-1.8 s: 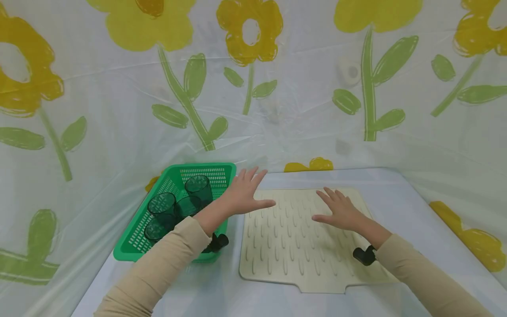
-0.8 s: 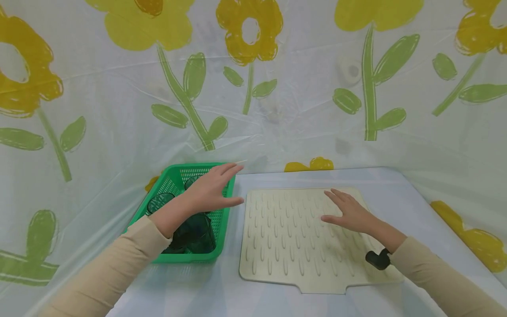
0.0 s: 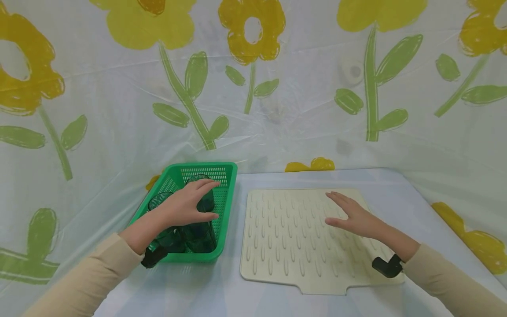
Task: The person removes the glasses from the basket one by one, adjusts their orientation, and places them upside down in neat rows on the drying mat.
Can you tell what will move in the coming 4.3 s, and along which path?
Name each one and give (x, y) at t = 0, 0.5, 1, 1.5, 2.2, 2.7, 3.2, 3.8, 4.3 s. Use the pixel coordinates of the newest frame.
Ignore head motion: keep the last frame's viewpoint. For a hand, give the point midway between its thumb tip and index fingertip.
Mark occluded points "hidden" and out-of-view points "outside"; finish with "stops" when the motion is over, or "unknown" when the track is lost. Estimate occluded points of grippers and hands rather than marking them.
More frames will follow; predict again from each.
translucent dark blue glass: (201, 236) (201, 236) (201, 236) (202, 233) (200, 219) (199, 198) (209, 192) (223, 188) (234, 189)
left hand: (216, 200) (209, 221) (201, 233) (201, 234) (196, 214) (193, 193) (201, 187) (213, 184) (223, 184)
right hand: (326, 208) (329, 209) (333, 212) stops

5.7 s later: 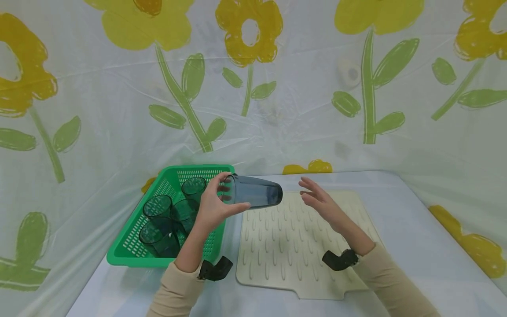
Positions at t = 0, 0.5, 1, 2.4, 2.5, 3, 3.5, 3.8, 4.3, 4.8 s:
translucent dark blue glass: (251, 192) (257, 191) (261, 190) (271, 194) (271, 194) (273, 196) (282, 199) (288, 200) (300, 199) (312, 197)
left hand: (237, 188) (241, 188) (243, 188) (255, 198) (256, 199) (261, 202) (265, 206) (263, 207) stops
right hand: (300, 187) (296, 185) (289, 182) (287, 178) (287, 178) (289, 179) (292, 181) (296, 183) (306, 183) (317, 180)

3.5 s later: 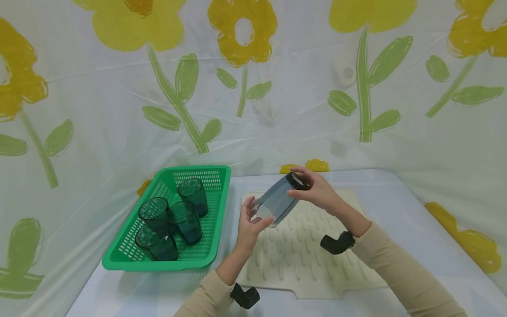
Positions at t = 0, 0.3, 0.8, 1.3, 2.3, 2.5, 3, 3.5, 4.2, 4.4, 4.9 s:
translucent dark blue glass: (279, 199) (285, 201) (297, 199) (309, 197) (326, 193) (329, 192) (336, 190) (339, 188) stops
left hand: (262, 207) (260, 207) (262, 212) (260, 211) (256, 209) (256, 208) (247, 202) (232, 198) (199, 201) (190, 203) (182, 212)
right hand: (288, 182) (293, 183) (302, 183) (313, 180) (326, 177) (328, 177) (335, 175) (339, 173) (339, 174) (338, 172) (339, 177)

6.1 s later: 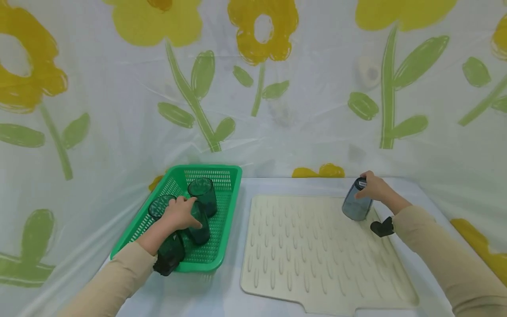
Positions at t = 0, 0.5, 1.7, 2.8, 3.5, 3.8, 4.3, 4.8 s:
translucent dark blue glass: (197, 224) (198, 225) (196, 192) (235, 173) (271, 195) (277, 203) (279, 209) (282, 213)
left hand: (196, 213) (197, 215) (194, 177) (231, 159) (258, 179) (261, 187) (259, 195) (260, 201)
right hand: (359, 185) (358, 186) (327, 178) (296, 189) (296, 195) (296, 200) (295, 205) (298, 204)

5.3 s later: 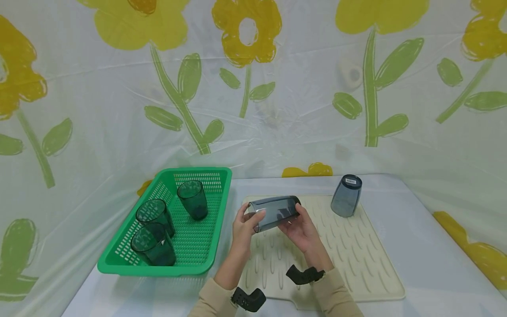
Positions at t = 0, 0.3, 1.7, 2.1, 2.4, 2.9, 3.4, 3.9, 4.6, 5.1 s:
translucent dark blue glass: (273, 212) (273, 212) (285, 199) (287, 195) (290, 192) (297, 190) (299, 191) (303, 194) stops
left hand: (254, 208) (254, 207) (255, 208) (253, 205) (251, 202) (239, 195) (215, 191) (181, 201) (162, 214) (158, 214)
right hand: (290, 204) (291, 204) (301, 190) (304, 183) (306, 180) (308, 175) (306, 176) (305, 180) stops

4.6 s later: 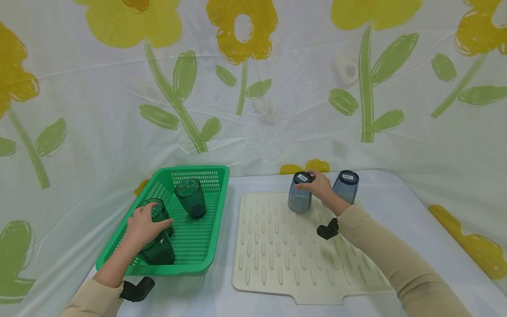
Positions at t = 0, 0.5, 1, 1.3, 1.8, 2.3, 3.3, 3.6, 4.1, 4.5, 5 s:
translucent dark blue glass: (157, 248) (157, 248) (157, 248) (157, 248) (157, 248) (154, 247) (154, 242) (154, 237) (157, 227) (163, 218) (171, 203)
left hand: (160, 213) (156, 214) (148, 219) (143, 221) (143, 226) (151, 233) (149, 224) (149, 219) (151, 210) (158, 202) (169, 187)
right hand: (300, 179) (301, 179) (301, 180) (306, 186) (311, 200) (315, 211) (319, 214) (318, 215) unknown

